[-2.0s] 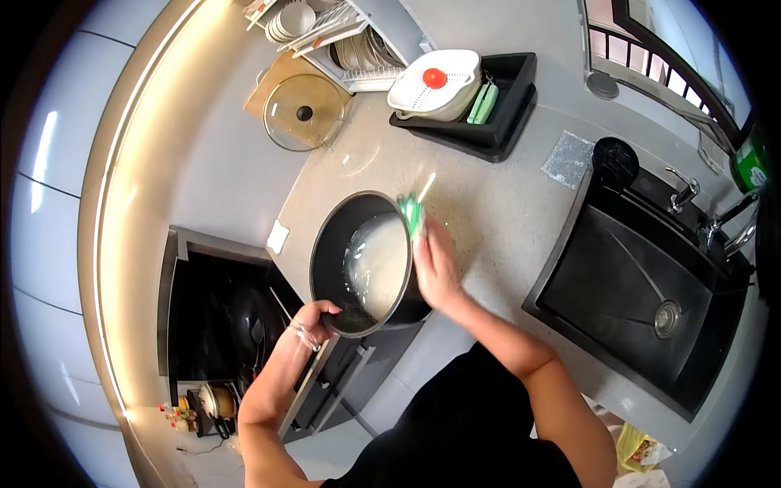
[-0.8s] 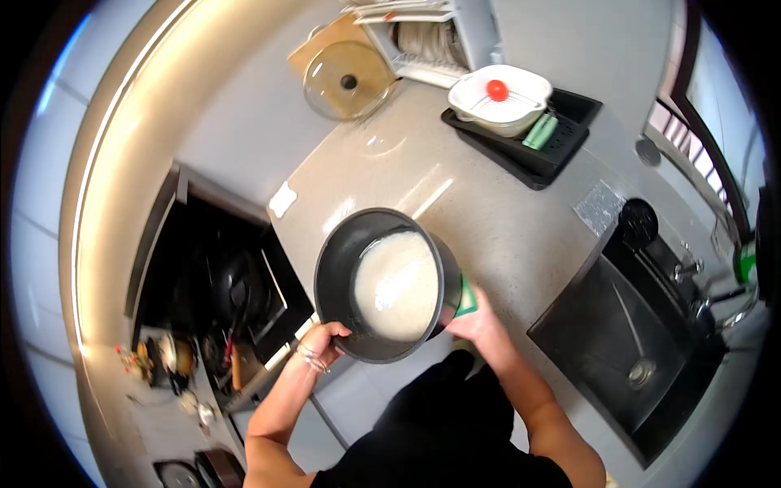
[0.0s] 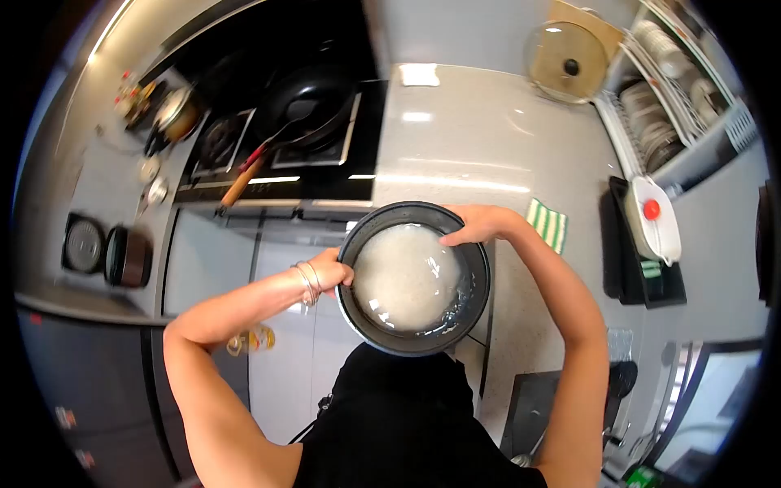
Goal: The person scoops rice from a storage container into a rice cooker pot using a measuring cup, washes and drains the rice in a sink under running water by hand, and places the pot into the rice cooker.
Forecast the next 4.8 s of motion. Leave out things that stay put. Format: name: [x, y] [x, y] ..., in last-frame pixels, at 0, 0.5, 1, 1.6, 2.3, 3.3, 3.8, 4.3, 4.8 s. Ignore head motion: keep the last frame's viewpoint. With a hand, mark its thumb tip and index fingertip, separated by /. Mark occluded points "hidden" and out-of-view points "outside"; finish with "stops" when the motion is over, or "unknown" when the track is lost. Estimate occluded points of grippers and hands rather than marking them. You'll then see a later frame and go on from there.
black rice cooker inner pot: [414, 279] [304, 323] [199, 335] [150, 322] [112, 248] [84, 238] [91, 246] [108, 254] [110, 257]
left hand: [350, 279]/[359, 271] [249, 357]/[239, 339] [213, 372]/[211, 366] [159, 360]/[163, 348] [121, 274]/[130, 268] [79, 255]/[70, 259] [86, 261]/[80, 267] [110, 271]/[101, 282] [113, 272]/[100, 281]
right hand: [449, 241]/[436, 218] [344, 307]/[332, 295] [224, 337]/[226, 321] [138, 296]/[132, 290] [99, 218]/[103, 216] [91, 214]/[91, 216] [96, 223]/[95, 227] [107, 231]/[107, 229] [110, 235]/[112, 228]

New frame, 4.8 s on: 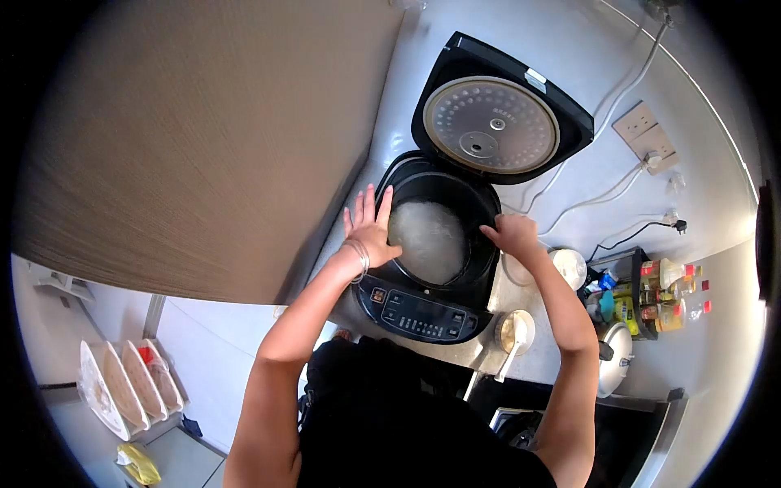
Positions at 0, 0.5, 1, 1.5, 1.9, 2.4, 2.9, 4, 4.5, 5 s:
black rice cooker inner pot: [437, 232] [433, 232] [435, 232] [433, 232] [435, 233] [436, 230] [438, 231] [490, 217] [486, 377] outside
left hand: [398, 250]/[387, 186] [390, 226]/[380, 202] [390, 222]/[376, 217] [391, 222]/[376, 217] [391, 222]/[376, 216] [391, 222]/[376, 217] [392, 222]/[374, 218] [426, 216]/[408, 213] [402, 320]/[437, 273] [352, 469]/[361, 463]
right hand: [487, 230]/[502, 233] [489, 235]/[502, 240] [489, 234]/[500, 242] [488, 233]/[500, 242] [488, 234]/[500, 242] [487, 229]/[501, 233] [487, 229]/[501, 233] [551, 204]/[557, 206] [591, 398]/[596, 413] outside

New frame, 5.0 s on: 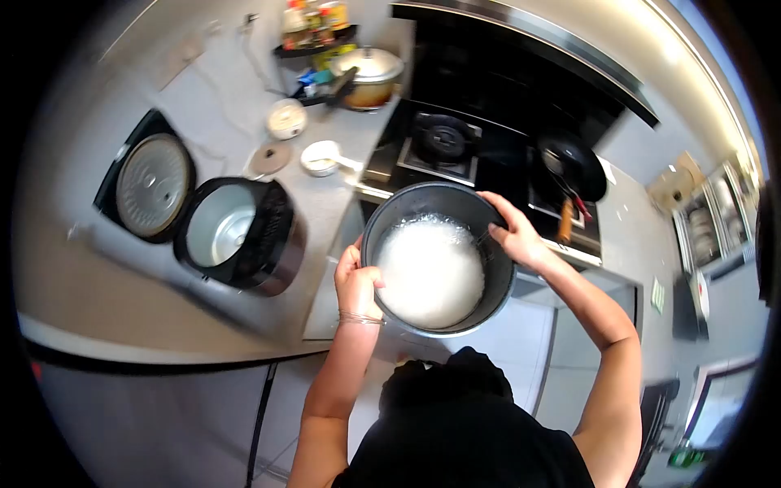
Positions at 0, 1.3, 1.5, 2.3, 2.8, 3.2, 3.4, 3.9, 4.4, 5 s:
black rice cooker inner pot: [438, 260] [652, 446] [656, 451] [648, 453] stops
left hand: [379, 279]/[364, 270] [647, 423]/[649, 422] [655, 433]/[654, 433] [643, 442]/[638, 447] [642, 442]/[638, 448] stops
right hand: [493, 227]/[480, 196] [666, 457]/[672, 446] [662, 466]/[667, 457] [658, 463]/[659, 455] stops

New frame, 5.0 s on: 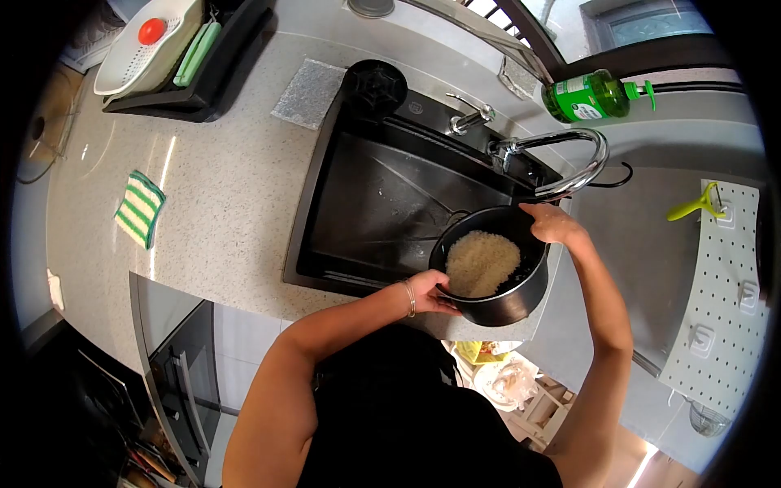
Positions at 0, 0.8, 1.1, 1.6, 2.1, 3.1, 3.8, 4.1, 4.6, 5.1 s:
black rice cooker inner pot: [488, 262] [441, 229] [442, 220] [454, 219] [446, 215] stops
left hand: [448, 287]/[460, 292] [401, 252]/[383, 204] [407, 254]/[400, 223] [421, 248]/[396, 215] [415, 250]/[387, 219] [417, 254]/[386, 222] [417, 253]/[385, 223] [416, 254]/[385, 223] [416, 254]/[384, 223] [413, 248]/[380, 224]
right hand: [539, 225]/[523, 203] [501, 222]/[506, 202] [508, 175]/[502, 160] [488, 248]/[487, 241] [470, 253]/[471, 244] stops

